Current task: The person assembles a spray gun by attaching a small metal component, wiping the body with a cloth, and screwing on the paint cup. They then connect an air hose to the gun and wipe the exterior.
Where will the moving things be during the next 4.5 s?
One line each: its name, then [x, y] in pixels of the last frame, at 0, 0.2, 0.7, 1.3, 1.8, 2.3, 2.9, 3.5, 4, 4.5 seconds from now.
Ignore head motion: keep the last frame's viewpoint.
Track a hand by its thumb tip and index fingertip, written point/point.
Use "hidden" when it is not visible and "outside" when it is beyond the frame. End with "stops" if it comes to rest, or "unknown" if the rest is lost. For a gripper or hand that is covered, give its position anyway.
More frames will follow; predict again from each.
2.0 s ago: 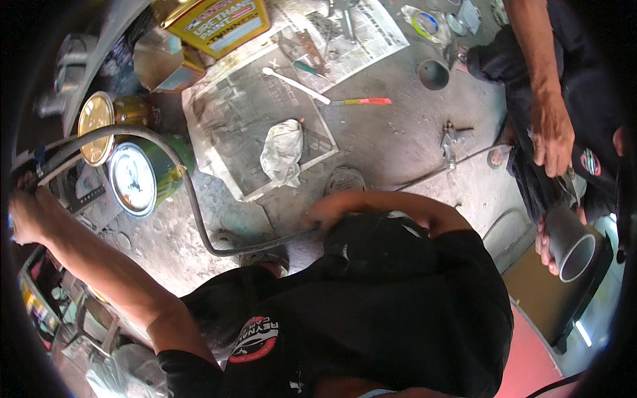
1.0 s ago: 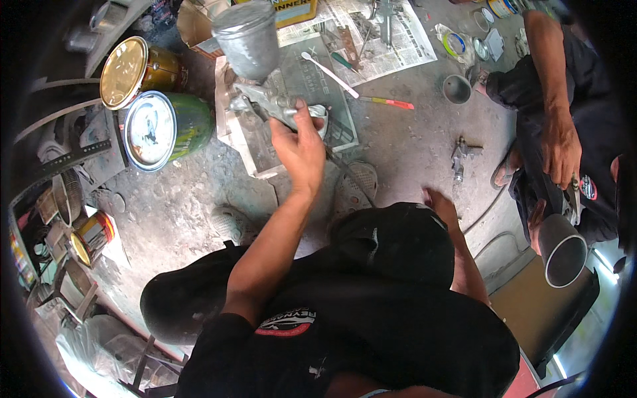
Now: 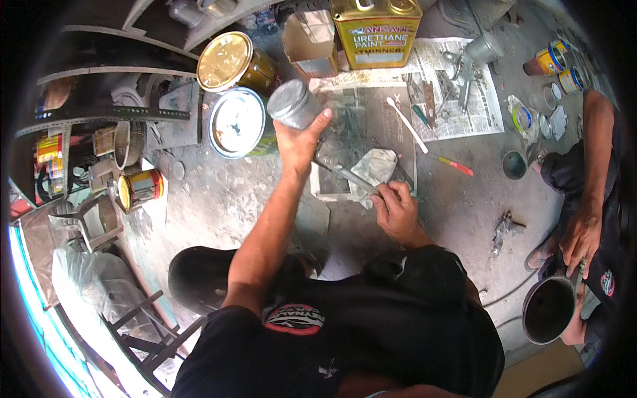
spray gun with small metal cup: [303, 119] [299, 119] [308, 119] [299, 117] [302, 126] [361, 185] [361, 184] [351, 164] [362, 160] [365, 148]
black air hose: [366, 186] [366, 179] [366, 186] [368, 181] [360, 199] [383, 236] [386, 235] [392, 238] stops
small round metal cup lid: [287, 98] [282, 103] [296, 95] [281, 93] [290, 103] [341, 123] [336, 134] [349, 135] [362, 133] [367, 134]
rusty flat metal scraper: [429, 101] [429, 101] [429, 101] [429, 101] [429, 101] [429, 101] [429, 101] [429, 101] [430, 106] [338, 162]
left hand: [331, 114]/[292, 100] [321, 114]/[292, 102] [333, 114]/[311, 94] [321, 105]/[290, 91] [327, 122]/[304, 103] [364, 147]/[336, 117] [361, 156]/[333, 135] [365, 160]/[332, 132] [374, 157]/[342, 131] [374, 154]/[352, 143]
right hand: [376, 196]/[381, 185] [376, 188]/[379, 178] [373, 193]/[369, 192] [374, 190]/[378, 180] [364, 203]/[367, 190] [322, 137]/[340, 111] [330, 140]/[327, 125] [377, 110]/[382, 103] [428, 105]/[434, 106] [359, 165]/[364, 154]

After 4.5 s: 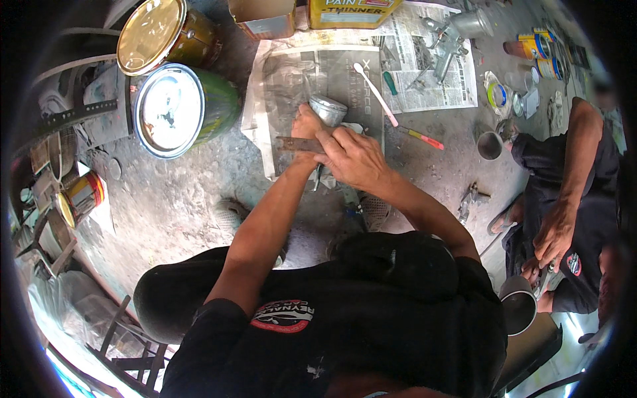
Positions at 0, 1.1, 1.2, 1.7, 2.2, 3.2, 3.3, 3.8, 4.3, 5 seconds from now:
spray gun with small metal cup: [326, 119] [328, 135] [318, 134] [311, 138] [312, 136] [317, 131] [319, 130] [323, 133] stops
black air hose: [362, 223] [362, 221] [360, 221] [346, 214] [329, 207] [339, 203] [342, 204] [348, 210] [349, 202] [351, 207]
small round metal cup lid: [328, 103] [324, 110] [315, 111] [289, 110] [293, 112] [305, 109] [304, 110] [305, 112] [302, 112] [304, 117]
rusty flat metal scraper: [301, 145] [345, 99] [344, 101] [334, 115] [335, 117] [370, 106] [366, 108] [412, 83] [380, 98] [434, 89]
left hand: [337, 127]/[310, 114] [337, 131]/[303, 113] [331, 130]/[295, 108] [325, 129]/[283, 108] [323, 130]/[310, 107] [337, 138]/[329, 117] [337, 142]/[330, 119] [339, 144]/[331, 120] stops
right hand: [326, 147]/[331, 133] [350, 117]/[359, 120] [344, 124]/[350, 126] [336, 134]/[344, 133] [341, 138]/[345, 128] [370, 111]/[364, 115] [375, 116]/[366, 117] [402, 106]/[395, 92] [383, 118]/[377, 101] [422, 109]/[421, 93]

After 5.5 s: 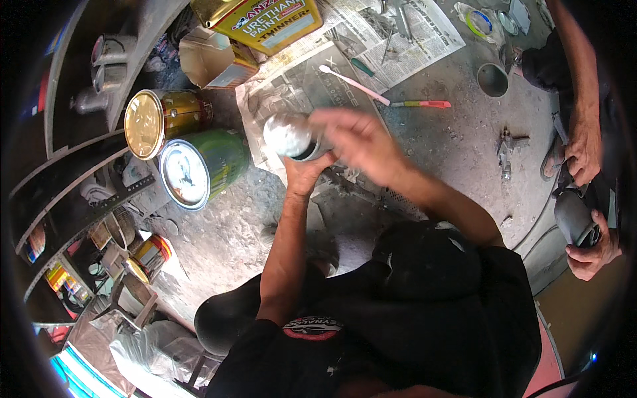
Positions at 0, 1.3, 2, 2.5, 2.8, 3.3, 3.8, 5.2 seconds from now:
spray gun with small metal cup: [313, 151] [300, 137] [310, 161] [310, 161] [310, 161] [310, 161] [278, 153] [311, 142]
small round metal cup lid: [288, 133] [282, 102] stops
spray gun with large metal cup: [400, 14] outside [373, 20] [349, 100] [345, 78] [345, 78] [332, 83] [349, 52]
large round metal cup lid: hidden outside outside [324, 29] [270, 35] hidden hidden hidden
left hand: [335, 152]/[319, 130] [319, 137]/[288, 132] [350, 60]/[311, 18] [351, 36]/[346, 25] [297, 7]/[307, 11] [275, 121]/[282, 133] [282, 138]/[288, 125] [301, 105]/[302, 103]
right hand: [341, 117]/[330, 98] [390, 13]/[404, 15] [384, 64]/[383, 46] [353, 121]/[351, 99] [347, 120]/[349, 91] [369, 101]/[363, 81] [385, 96]/[354, 70] [376, 95]/[370, 71]

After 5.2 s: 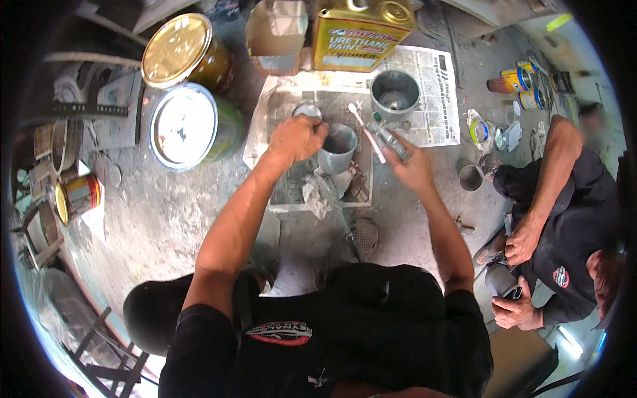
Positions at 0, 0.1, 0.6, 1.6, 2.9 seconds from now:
spray gun with small metal cup: [334, 161] [334, 161] [334, 161] [334, 161] [311, 143]
black air hose: [354, 249] [354, 249] [354, 249] [354, 249] [343, 235]
spray gun with large metal cup: [392, 111] [395, 125] [386, 137] [439, 126] outside
large round metal cup lid: hidden hidden [392, 107] [456, 102] hidden
left hand: [325, 128]/[321, 126] [326, 128]/[322, 125] [411, 114]/[401, 87] [425, 126]/[407, 79] [331, 161]/[292, 137]
right hand: [386, 152]/[390, 131] [382, 159]/[387, 141] [383, 165]/[387, 144] [420, 157]/[423, 147] outside

